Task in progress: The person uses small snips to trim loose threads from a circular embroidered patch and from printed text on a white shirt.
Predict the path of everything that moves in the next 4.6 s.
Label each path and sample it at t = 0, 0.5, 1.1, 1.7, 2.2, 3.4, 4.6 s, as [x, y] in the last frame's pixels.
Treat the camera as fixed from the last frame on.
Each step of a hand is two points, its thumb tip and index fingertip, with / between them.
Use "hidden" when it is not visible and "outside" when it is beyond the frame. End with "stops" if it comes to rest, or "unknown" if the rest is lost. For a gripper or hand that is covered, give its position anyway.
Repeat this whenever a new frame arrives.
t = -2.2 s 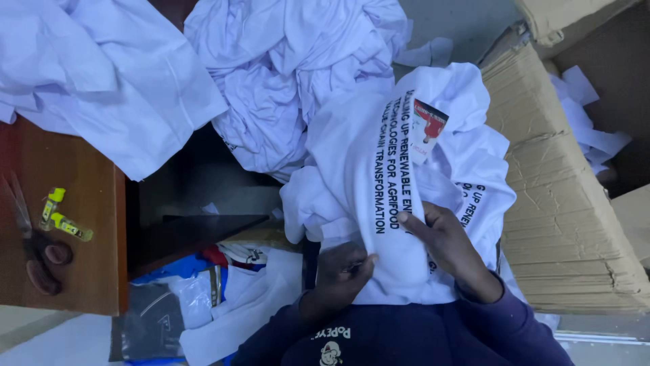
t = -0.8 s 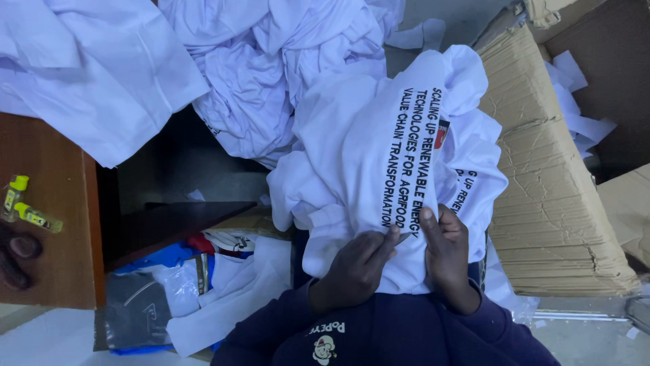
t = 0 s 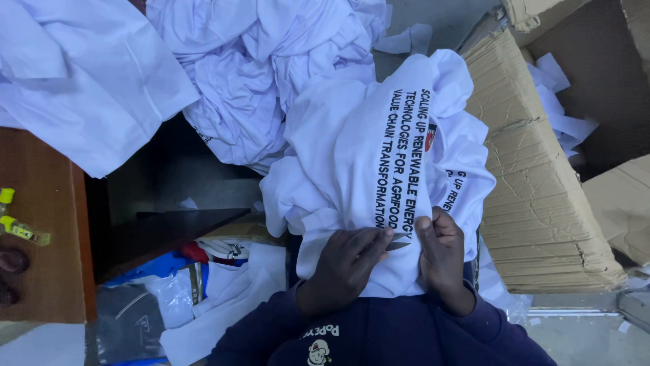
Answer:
small thread snips: [394, 245] [397, 244] [397, 245] [398, 246] [396, 239] [383, 231] [394, 222]
left hand: [386, 250]/[390, 229] [388, 250]/[394, 228] [384, 250]/[393, 230] [386, 247]/[393, 230] [384, 243]/[388, 228] [386, 244]/[390, 210] [393, 228]/[401, 207]
right hand: [422, 217]/[418, 226] [421, 220]/[421, 221] [420, 220]/[420, 224] [419, 220]/[419, 225] [420, 221]/[420, 224] [413, 224]/[420, 239] [425, 205]/[439, 217]

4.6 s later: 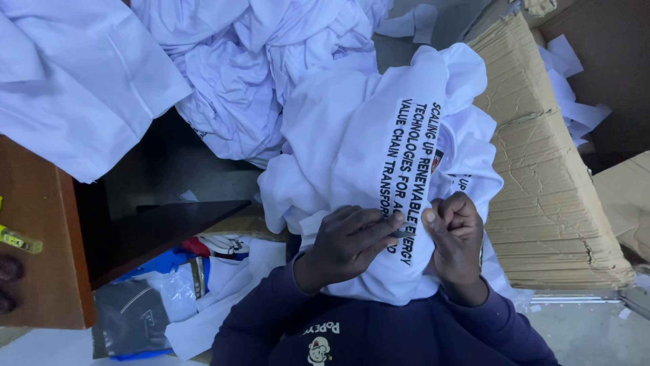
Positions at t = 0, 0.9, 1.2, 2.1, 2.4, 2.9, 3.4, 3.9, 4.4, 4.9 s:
small thread snips: [396, 233] [398, 233] [400, 231] [411, 229] [411, 227] [397, 225] [392, 217] [394, 217] [390, 217] [383, 219]
left hand: [395, 238]/[404, 217] [393, 235]/[402, 219] [397, 239]/[403, 221] [409, 235]/[415, 217] [408, 233]/[413, 221] [394, 232]/[399, 208] [387, 224]/[393, 200] [384, 224]/[391, 212] [383, 223]/[389, 202] [380, 225]/[384, 202]
right hand: [429, 210]/[444, 223] [424, 215]/[443, 232] [431, 212]/[447, 224] [430, 178]/[417, 220] [432, 188]/[422, 225] [428, 191]/[419, 220] [421, 191]/[416, 223] [420, 192]/[415, 227] [421, 206]/[417, 233] [424, 209]/[419, 224]

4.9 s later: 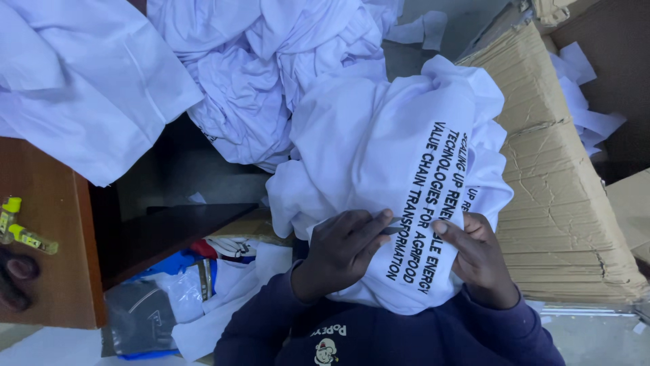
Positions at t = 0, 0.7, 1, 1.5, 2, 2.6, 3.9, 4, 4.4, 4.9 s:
small thread snips: [391, 230] [395, 224] [386, 233] [406, 219] [409, 214] [412, 216] [413, 223] [411, 224] [407, 228] [416, 237]
left hand: [387, 236]/[392, 213] [387, 230]/[397, 213] [382, 238]/[388, 213] [398, 224]/[408, 200] [401, 223]/[412, 205] [401, 221]/[413, 208] [404, 232]/[420, 216] [403, 230]/[416, 216] [402, 233]/[413, 213] [412, 243]/[421, 220]
right hand: [432, 221]/[427, 236] [430, 226]/[430, 246] [423, 229]/[433, 249] [426, 221]/[447, 243] [434, 213]/[429, 231] [433, 220]/[424, 212] [432, 220]/[452, 251] [431, 220]/[451, 251] [439, 218]/[451, 248] [448, 220]/[452, 243]

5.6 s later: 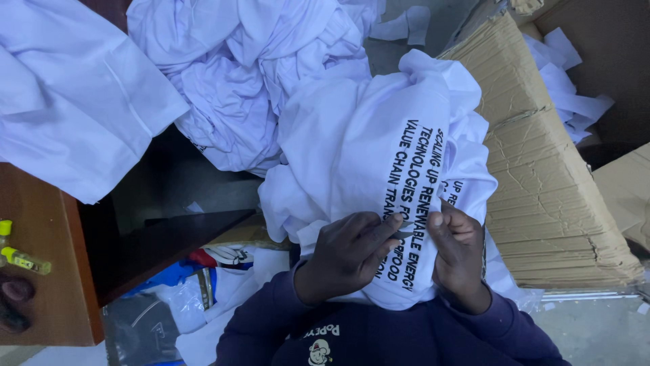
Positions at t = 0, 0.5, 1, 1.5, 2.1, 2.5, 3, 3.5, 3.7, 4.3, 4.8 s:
small thread snips: [399, 235] [403, 231] [403, 228] [421, 269] [403, 276] [406, 217] [411, 217] [403, 223] [405, 219] [402, 228] [405, 227]
left hand: [394, 241]/[404, 215] [394, 237]/[405, 218] [386, 231]/[402, 217] [423, 277]/[438, 252] [403, 293]/[426, 256] [408, 224]/[409, 202] [411, 222]/[416, 206] [397, 224]/[406, 212] [400, 223]/[403, 201] [401, 232]/[405, 210] [402, 231]/[408, 211]
right hand: [431, 209]/[430, 240] [427, 212]/[430, 243] [421, 215]/[429, 247] [435, 171]/[419, 170] [429, 172]/[401, 168] [427, 163]/[419, 183] [423, 168]/[421, 190] [418, 173]/[415, 198] [422, 170]/[411, 197] [429, 184]/[413, 203] [433, 187]/[428, 206]

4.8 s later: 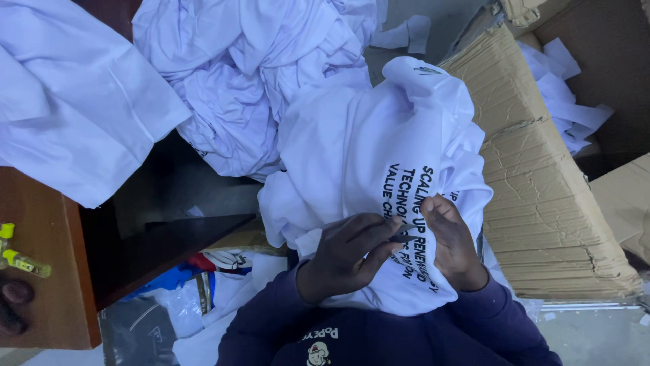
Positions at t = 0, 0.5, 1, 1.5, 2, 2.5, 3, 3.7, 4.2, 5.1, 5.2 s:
small thread snips: [399, 237] [400, 231] [395, 237] [399, 238] [405, 233] [399, 236] [402, 222] [422, 220] stops
left hand: [396, 241]/[402, 222] [392, 240]/[397, 225] [393, 241]/[398, 219] [399, 242]/[403, 220] [395, 238]/[402, 230] [396, 242]/[397, 224] [400, 230]/[403, 196] [421, 230]/[432, 205] [414, 231]/[427, 204] [416, 227]/[431, 208] [411, 227]/[424, 213]
right hand: [427, 198]/[422, 216] [419, 199]/[406, 218] [431, 204]/[401, 214] [434, 205]/[406, 218] [432, 209]/[409, 226] [433, 218]/[404, 214] [421, 250]/[420, 207] [444, 201]/[440, 211] [444, 200]/[433, 214] [443, 205]/[428, 216] [441, 204]/[425, 215]

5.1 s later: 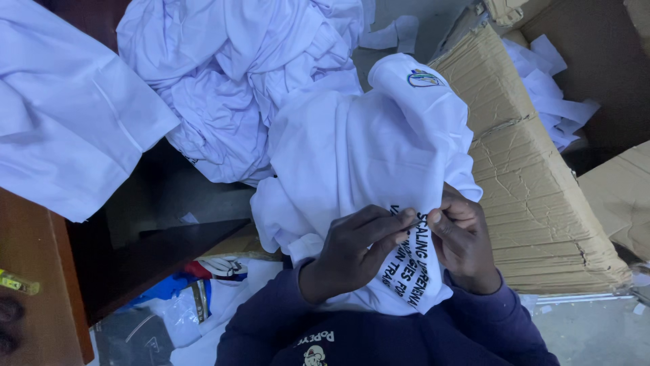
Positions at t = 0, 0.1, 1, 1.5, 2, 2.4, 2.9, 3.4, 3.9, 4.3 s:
small thread snips: [408, 226] [407, 225] [400, 236] [403, 231] [390, 225] [400, 235] [393, 222] stops
left hand: [405, 231]/[419, 212] [401, 231]/[413, 217] [400, 243]/[411, 218] [401, 236]/[409, 224] [391, 230]/[399, 203] [397, 243]/[403, 216] [396, 232]/[393, 207] stops
right hand: [432, 208]/[417, 219] [430, 207]/[415, 218] [429, 205]/[418, 223] [427, 209]/[411, 217] [432, 202]/[413, 207] [447, 198]/[439, 212] [442, 211]/[443, 227] [441, 212]/[439, 228] [440, 215]/[439, 230] [439, 218]/[438, 233]

